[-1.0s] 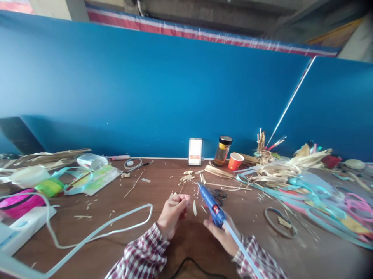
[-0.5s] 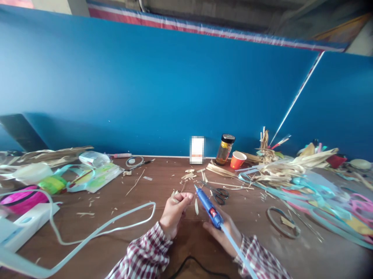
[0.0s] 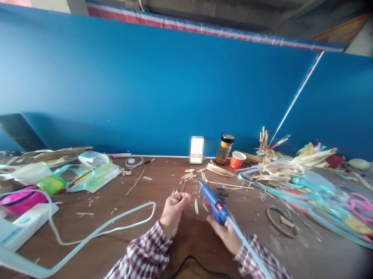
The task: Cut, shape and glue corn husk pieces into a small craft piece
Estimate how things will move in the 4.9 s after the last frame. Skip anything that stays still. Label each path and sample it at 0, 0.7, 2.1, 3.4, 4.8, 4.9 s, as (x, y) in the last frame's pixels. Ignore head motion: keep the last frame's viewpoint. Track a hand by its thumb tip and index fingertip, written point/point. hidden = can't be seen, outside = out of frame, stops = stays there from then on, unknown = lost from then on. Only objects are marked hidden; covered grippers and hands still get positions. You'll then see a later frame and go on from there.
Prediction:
blue hot glue gun: (214, 203) (218, 202) (229, 192) (250, 180) (229, 167) (228, 164)
left hand: (192, 194)/(189, 203) (182, 191)/(181, 191) (197, 196)/(197, 203) (195, 198)/(194, 199) stops
right hand: (208, 216)/(206, 206) (210, 214)/(208, 203) (229, 204)/(227, 217) (238, 194)/(244, 201) (224, 180)/(229, 184) (224, 178)/(229, 181)

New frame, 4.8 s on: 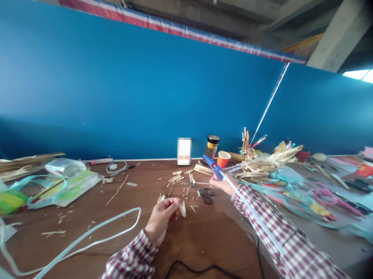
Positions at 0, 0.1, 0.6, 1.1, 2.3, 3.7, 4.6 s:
blue hot glue gun: (214, 167) (214, 164) (220, 149) (219, 138) (211, 180) (184, 155) (212, 178)
left hand: (182, 200)/(180, 203) (182, 200)/(180, 202) (182, 200)/(180, 202) (181, 200)/(180, 202) (181, 200)/(179, 202) (181, 199)/(180, 203) (177, 198)/(174, 198)
right hand: (211, 180)/(215, 184) (210, 178)/(215, 181) (209, 170)/(221, 169) (211, 152)/(216, 153) (214, 189)/(212, 189) (185, 166)/(188, 164) (203, 187)/(207, 200)

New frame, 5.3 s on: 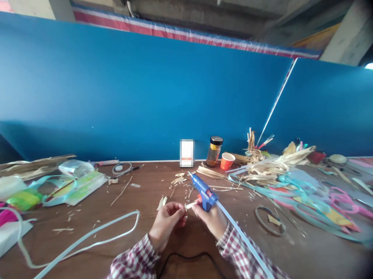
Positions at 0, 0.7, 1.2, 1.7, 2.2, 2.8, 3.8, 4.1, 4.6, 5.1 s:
blue hot glue gun: (204, 191) (204, 191) (206, 194) (198, 199) (196, 199) stops
corn husk flower craft piece: (184, 207) (186, 211) (171, 196) (168, 193) (169, 194) (170, 196) stops
left hand: (188, 208)/(185, 211) (193, 215)/(188, 219) (174, 198)/(172, 202) (170, 195)/(169, 200) (172, 195)/(170, 201) (173, 197)/(172, 204) stops
right hand: (194, 204)/(195, 208) (194, 204)/(196, 208) (201, 204)/(196, 200) (199, 206)/(190, 206) (200, 207)/(191, 210) (199, 207)/(193, 222) (198, 207)/(190, 216) (198, 207)/(190, 217) (198, 207)/(191, 218) (198, 207)/(193, 220)

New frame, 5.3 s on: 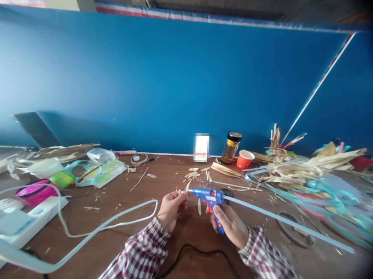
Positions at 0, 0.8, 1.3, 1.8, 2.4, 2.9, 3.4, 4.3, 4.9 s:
blue hot glue gun: (210, 198) (210, 198) (210, 199) (210, 197) (210, 197) (210, 197) (210, 198) (293, 222) (303, 229)
right hand: (214, 204)/(208, 216) (214, 205)/(210, 217) (214, 205)/(210, 216) (214, 204)/(210, 216) (214, 203)/(211, 217) (214, 204)/(211, 218) (214, 205)/(210, 218) (304, 232)/(304, 228) (329, 249)/(324, 234)

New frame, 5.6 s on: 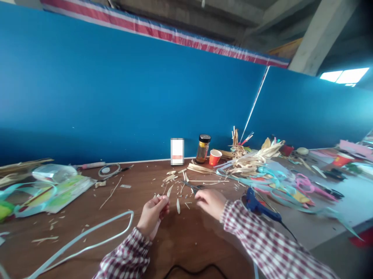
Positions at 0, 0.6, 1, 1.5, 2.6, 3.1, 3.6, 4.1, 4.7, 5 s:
small corn husk petal: (178, 206) (173, 199) (169, 193) (175, 189) (175, 189) (175, 190) (174, 190) (173, 190) (171, 191) (170, 192)
left hand: (172, 196)/(169, 200) (166, 194)/(165, 197) (164, 194)/(163, 196) (168, 194)/(166, 199) (171, 196)/(169, 200) stops
right hand: (198, 202)/(195, 202) (179, 205)/(179, 203) (169, 190)/(172, 188) (169, 191)/(172, 193) stops

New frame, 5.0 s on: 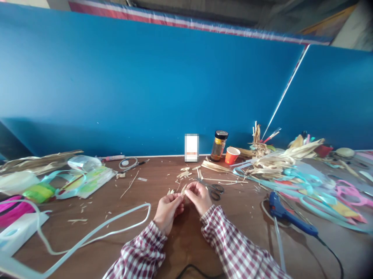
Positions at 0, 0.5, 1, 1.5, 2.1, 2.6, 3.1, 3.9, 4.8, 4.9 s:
corn husk flower craft piece: (181, 192) (181, 192) (180, 192) (180, 191) (180, 190) (180, 191) (180, 190) (170, 197) (180, 188) (181, 188)
left hand: (187, 194)/(184, 198) (186, 194)/(184, 199) (185, 193)/(184, 196) (184, 193)/(183, 196) (183, 193)/(182, 195) (185, 193)/(183, 196) (184, 193)/(183, 196) (179, 205)/(178, 207) (185, 192)/(184, 194) (185, 191)/(184, 194)

